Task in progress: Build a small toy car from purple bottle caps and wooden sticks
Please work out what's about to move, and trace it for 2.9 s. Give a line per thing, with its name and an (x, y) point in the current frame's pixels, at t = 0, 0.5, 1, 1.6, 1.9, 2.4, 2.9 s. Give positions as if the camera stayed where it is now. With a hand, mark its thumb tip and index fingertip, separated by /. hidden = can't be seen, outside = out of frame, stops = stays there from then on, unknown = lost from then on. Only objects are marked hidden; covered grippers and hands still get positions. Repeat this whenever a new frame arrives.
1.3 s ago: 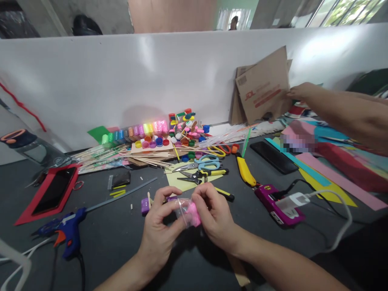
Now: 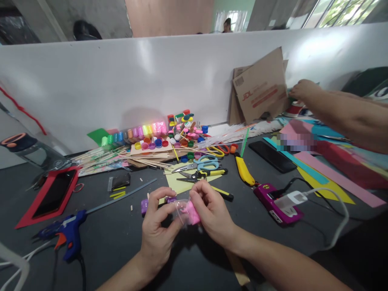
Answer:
left hand: (184, 213)/(187, 205) (178, 208)/(178, 207) (184, 216)/(186, 209) (186, 214)/(191, 203) (184, 213)/(186, 207) stops

